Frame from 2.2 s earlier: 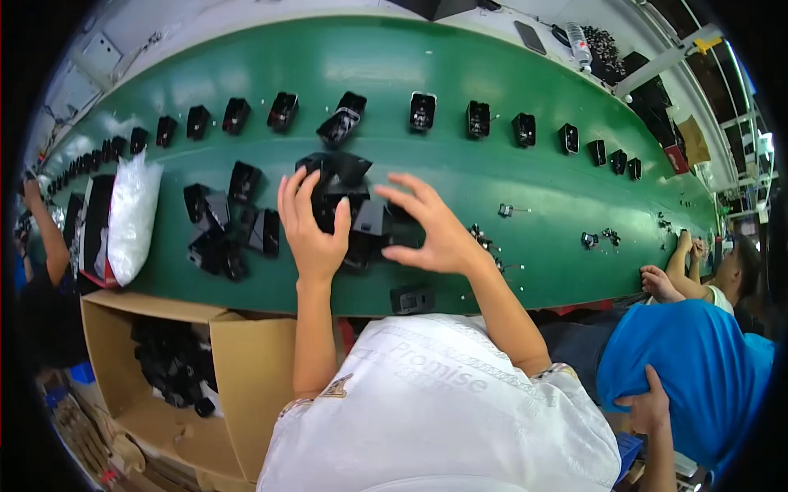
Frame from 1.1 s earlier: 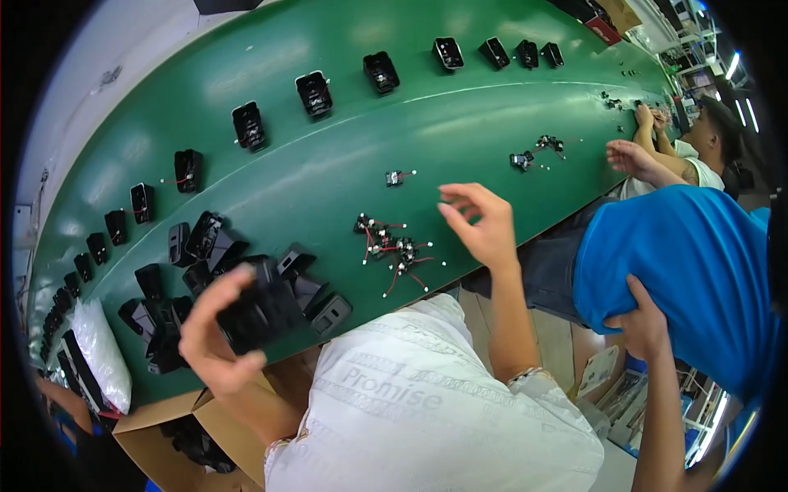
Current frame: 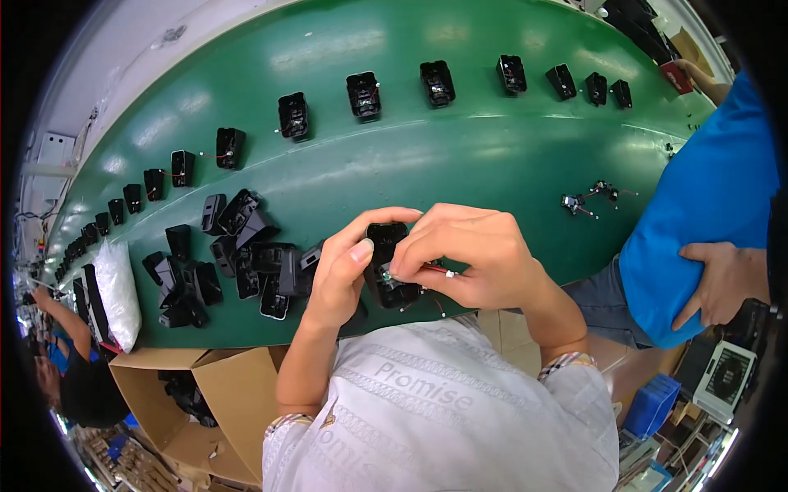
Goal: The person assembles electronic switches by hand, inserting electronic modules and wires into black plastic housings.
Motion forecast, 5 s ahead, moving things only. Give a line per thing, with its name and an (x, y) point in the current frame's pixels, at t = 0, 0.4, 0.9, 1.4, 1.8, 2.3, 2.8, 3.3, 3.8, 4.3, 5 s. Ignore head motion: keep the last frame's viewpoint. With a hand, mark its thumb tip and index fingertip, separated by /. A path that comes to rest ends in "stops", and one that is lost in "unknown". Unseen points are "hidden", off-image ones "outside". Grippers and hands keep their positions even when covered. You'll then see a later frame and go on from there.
black plastic housing: (392, 263) (389, 253) (399, 239) (437, 229) (443, 235) (449, 231) (620, 67) (633, 102) stops
black plastic housing: (289, 271) (289, 271) (289, 271) (289, 271) (289, 271) (289, 271) (289, 271) (301, 275) (304, 278) (367, 317) (388, 272)
small module with red wire: (389, 274) (389, 269) (402, 258) hidden hidden hidden hidden hidden hidden hidden hidden
small module with red wire: hidden hidden hidden hidden hidden hidden (409, 234) (409, 234) (409, 234) (409, 234) (437, 201)
left hand: (366, 243)/(407, 212) (360, 236)/(400, 212) (379, 216)/(396, 194) (428, 217)/(416, 188) (436, 223)/(416, 207) (450, 221)/(427, 182) (360, 319)/(355, 284) (361, 338)/(353, 294) (355, 344)/(354, 315) (374, 342)/(361, 290) (362, 270)/(385, 240)
right hand: (406, 275)/(409, 270) (404, 269)/(429, 272) (413, 285)/(409, 256) (475, 252)/(436, 232) (480, 245)/(428, 223) (484, 244)/(437, 232) (598, 75)/(608, 67) (633, 117)/(631, 106) (629, 93)/(640, 84) (458, 256)/(455, 239) (445, 211)/(433, 196)

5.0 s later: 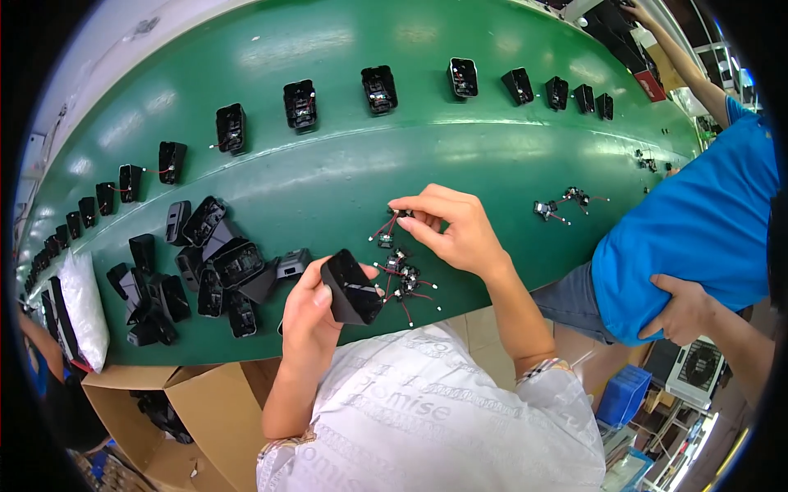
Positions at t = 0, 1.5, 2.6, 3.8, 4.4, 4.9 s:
black plastic housing: (351, 288) (367, 273) (369, 302) (368, 277) (623, 125) (615, 121)
small module with red wire: (400, 213) (381, 269) (367, 320) hidden hidden hidden
left hand: (324, 289)/(347, 253) (345, 277)/(374, 240) (309, 280)/(380, 258) (362, 254)/(355, 208) (263, 281)/(263, 261) (268, 307)/(259, 290)
right hand: (408, 222)/(396, 207) (397, 274)/(399, 266) (400, 336)/(382, 307) (396, 330)/(399, 303) (617, 136)/(620, 127) (617, 134)/(617, 118)

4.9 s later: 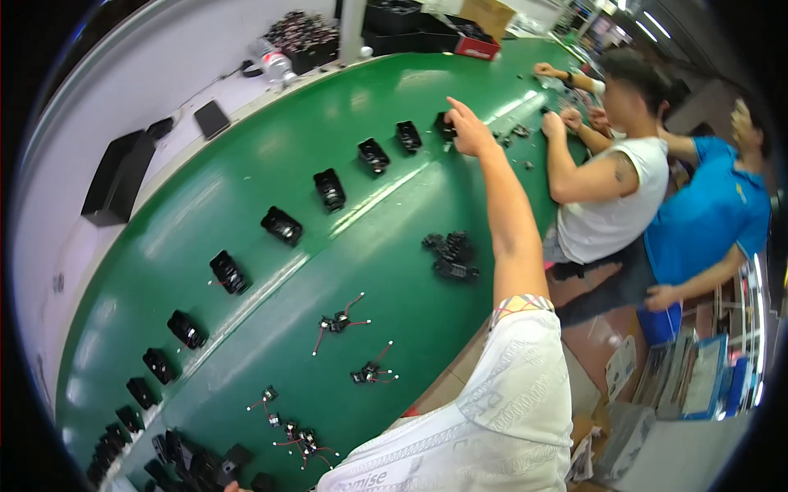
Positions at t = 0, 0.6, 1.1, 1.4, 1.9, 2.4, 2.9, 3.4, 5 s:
black plastic housing: (446, 125) (423, 138) stops
black plastic housing: (262, 483) (260, 488) (258, 491) outside (285, 479) (270, 466) (270, 467) (275, 476) (266, 467)
small module with red wire: (366, 374) (366, 374) (366, 374) (366, 374) (332, 370) (293, 457) (280, 465) (277, 469) hidden
left hand: (243, 490)/(232, 482) (269, 487)/(244, 478) outside/(237, 481) outside/(237, 489) outside/(262, 460) (276, 490)/(250, 432) outside/(253, 432) outside/(257, 440) (239, 442)/(268, 451)
right hand: (458, 134)/(446, 121) (367, 377)/(365, 363) (386, 375)/(380, 365) (379, 385)/(370, 369) (339, 360)/(332, 352) (307, 452)/(289, 441) (297, 463)/(284, 463) (289, 460)/(281, 461) (302, 479)/(281, 463)

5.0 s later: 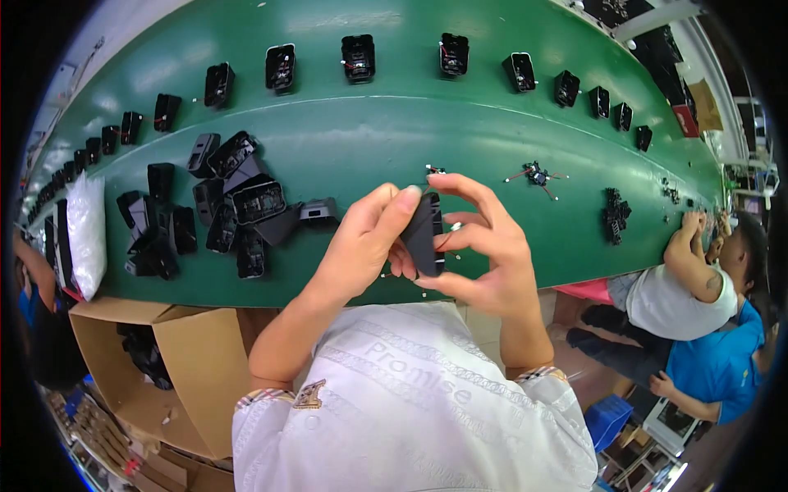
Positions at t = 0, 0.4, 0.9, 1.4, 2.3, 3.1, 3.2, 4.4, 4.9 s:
black plastic housing: (424, 234) (444, 233) (663, 134) (645, 145) (649, 137) stops
black plastic housing: (318, 213) (318, 213) (318, 213) (314, 218) (308, 229) (384, 199) (397, 186) (375, 198) (367, 208)
small module with red wire: (534, 173) (534, 173) (534, 173) (534, 173) (504, 171) (443, 177) (429, 179) (399, 198) (374, 227)
left hand: (404, 184)/(407, 222) (436, 187)/(396, 218) (279, 218)/(277, 209) (310, 221)/(302, 205) (297, 210)/(296, 197) (421, 207)/(413, 173) (430, 197)/(421, 168) (324, 157)/(377, 143) (329, 208)/(374, 170)
right hand: (422, 279)/(426, 244) (473, 260)/(430, 218) (644, 138)/(653, 135) (641, 160)/(642, 149) (496, 172)/(499, 160) (444, 160)/(460, 170) (431, 168)/(443, 178) (406, 203)/(408, 195) (393, 224)/(399, 217)

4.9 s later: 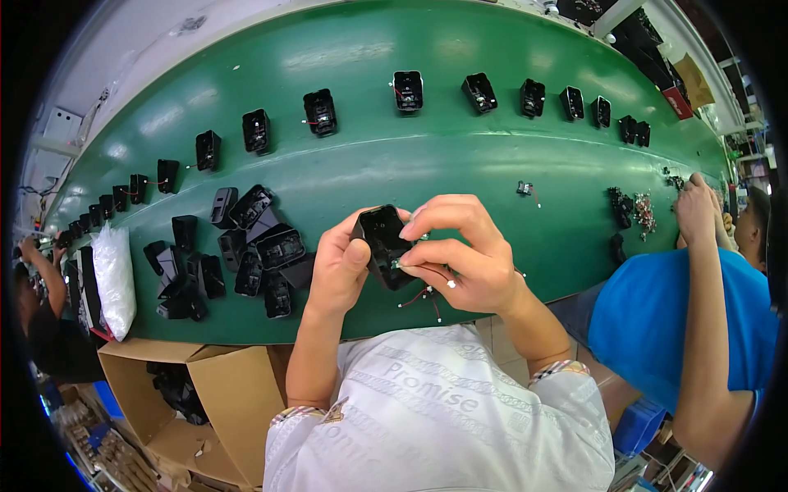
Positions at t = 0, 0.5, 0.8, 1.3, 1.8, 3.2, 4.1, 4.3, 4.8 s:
black plastic housing: (387, 246) (395, 240) (433, 242) (436, 260) (447, 263) (345, 101) stops
black plastic housing: (298, 272) (298, 272) (298, 272) (298, 272) (298, 272) (384, 240) (439, 240) (439, 245) (444, 247)
small module with red wire: hidden hidden hidden hidden hidden (434, 236) (443, 250) (443, 252) (445, 260)
small module with red wire: (441, 205) (441, 205) (441, 205) (441, 205) (441, 205) (451, 210) (487, 168) stops
left hand: (353, 250)/(389, 210) (380, 225)/(409, 212) (419, 207)/(406, 216) (410, 219)/(412, 223) (434, 247)/(427, 233) (392, 271)/(392, 242) (447, 294)/(431, 200) (443, 299)/(426, 203) (449, 300)/(443, 206)
right hand: (411, 257)/(415, 251) (415, 282)/(413, 253) (453, 283)/(437, 248) (463, 275)/(426, 257) (471, 274)/(436, 258) (454, 221)/(448, 207) (449, 256)/(456, 242) (454, 259)/(459, 248) (454, 267)/(457, 256)

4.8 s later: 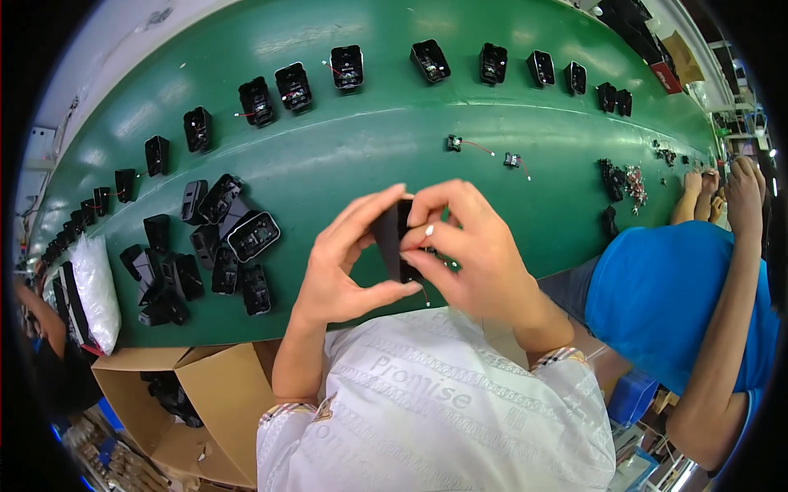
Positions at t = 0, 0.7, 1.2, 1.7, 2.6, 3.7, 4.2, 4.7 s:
black plastic housing: (394, 240) (451, 216) (634, 66) (633, 106) stops
black plastic housing: (254, 236) (254, 236) (254, 236) (254, 236) (249, 237) (328, 205) (348, 245) (346, 244)
small module with red wire: (453, 144) (453, 144) (453, 144) (453, 144) (448, 151) (416, 183) (342, 268) hidden
left hand: (413, 292)/(399, 191) (443, 280)/(413, 175) (327, 210)/(320, 191) (317, 219)/(312, 204) (255, 254)/(228, 220) (326, 205)/(330, 188) (321, 209)/(347, 211) (336, 219)/(344, 216)
right hand: (415, 256)/(416, 246) (479, 245)/(432, 204) (622, 78)/(626, 72) (633, 126)/(634, 116) (455, 156)/(440, 145) (420, 184)/(416, 179) (373, 265)/(358, 268) (378, 271)/(369, 265)

